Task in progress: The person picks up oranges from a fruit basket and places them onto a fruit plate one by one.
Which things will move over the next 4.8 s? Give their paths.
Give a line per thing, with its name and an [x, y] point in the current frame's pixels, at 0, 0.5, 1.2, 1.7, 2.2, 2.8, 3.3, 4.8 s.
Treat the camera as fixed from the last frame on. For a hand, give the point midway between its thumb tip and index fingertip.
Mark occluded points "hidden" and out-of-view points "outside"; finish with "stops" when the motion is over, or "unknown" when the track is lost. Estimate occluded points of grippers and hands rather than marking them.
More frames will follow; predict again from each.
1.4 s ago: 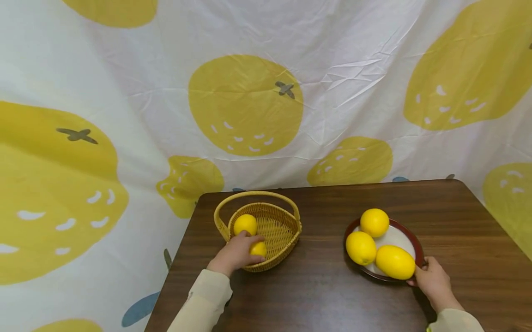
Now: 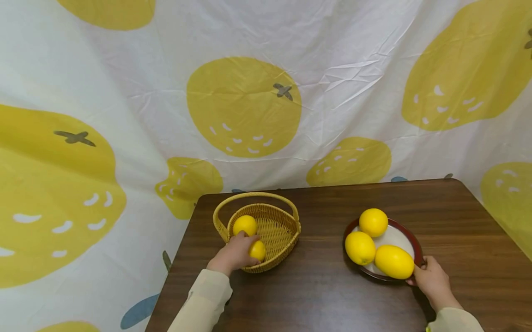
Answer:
yellow lemon: [256, 250] [255, 248] [259, 239] [269, 240] [275, 239] [288, 244] [297, 247] [341, 263]
left hand: [257, 243] [257, 241] [260, 230] [270, 231] [274, 231] [287, 235] [295, 238] [338, 253]

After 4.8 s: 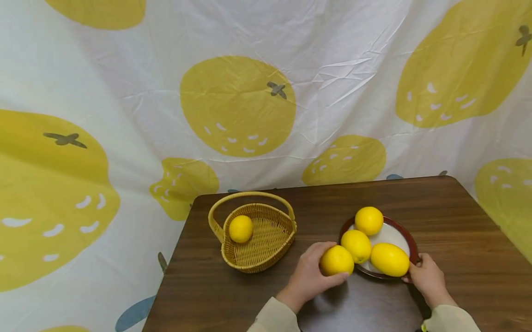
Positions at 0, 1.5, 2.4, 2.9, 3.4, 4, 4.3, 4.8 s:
yellow lemon: [337, 262] [371, 270] [372, 260] [372, 256] [374, 254] [375, 254] [375, 255] [382, 260]
yellow lemon: [389, 259] [389, 259] [391, 251] [392, 249] [394, 247] [396, 245] [396, 245] [400, 243]
yellow lemon: [356, 245] [356, 245] [352, 235] [352, 232] stops
left hand: [333, 252] [366, 261] [366, 250] [366, 246] [367, 245] [367, 245] [367, 246] [363, 249]

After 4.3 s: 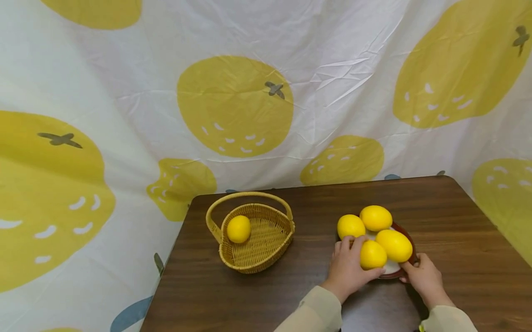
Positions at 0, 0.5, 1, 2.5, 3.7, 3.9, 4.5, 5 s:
left hand: [365, 246] [361, 249] [353, 251] [325, 247] [311, 236] [308, 234] [303, 230] [292, 225]

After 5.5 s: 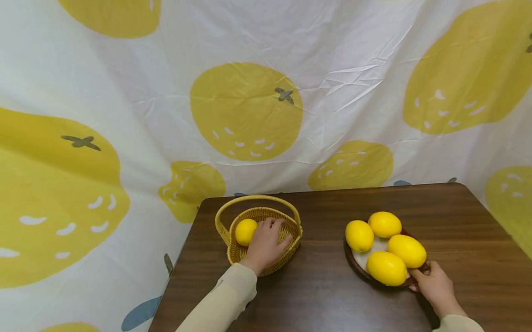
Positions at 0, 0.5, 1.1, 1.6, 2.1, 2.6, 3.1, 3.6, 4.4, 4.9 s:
yellow lemon: [246, 232] [246, 232] [248, 231] [250, 229] [251, 233] [253, 234] [254, 234] [255, 236] [259, 238] [266, 238]
left hand: [282, 224] [276, 224] [263, 224] [257, 226] [252, 227] [255, 228] [250, 228] [253, 228] [257, 232] [265, 232]

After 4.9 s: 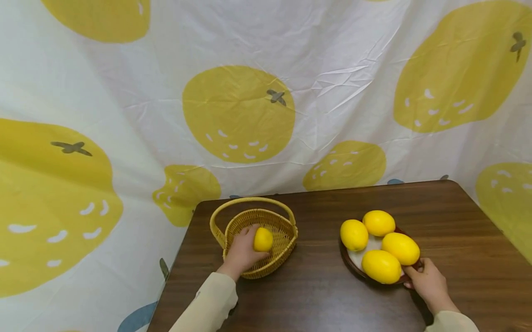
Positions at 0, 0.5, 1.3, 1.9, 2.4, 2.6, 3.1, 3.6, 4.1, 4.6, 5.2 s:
yellow lemon: [262, 240] [270, 238] [284, 238] [303, 236] [317, 236] [323, 237] [332, 238] [342, 238] [351, 238] [359, 236] [369, 236]
left hand: [261, 233] [269, 232] [284, 232] [301, 230] [313, 229] [318, 230] [328, 231] [337, 231] [345, 231] [353, 229] [361, 230]

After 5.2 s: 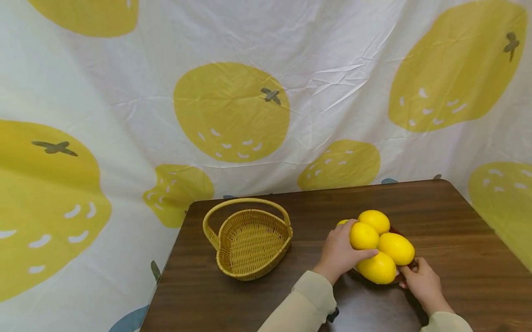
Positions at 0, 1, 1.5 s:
yellow lemon: [364, 236] [372, 233] [377, 231]
left hand: [356, 230] [364, 224] [367, 223]

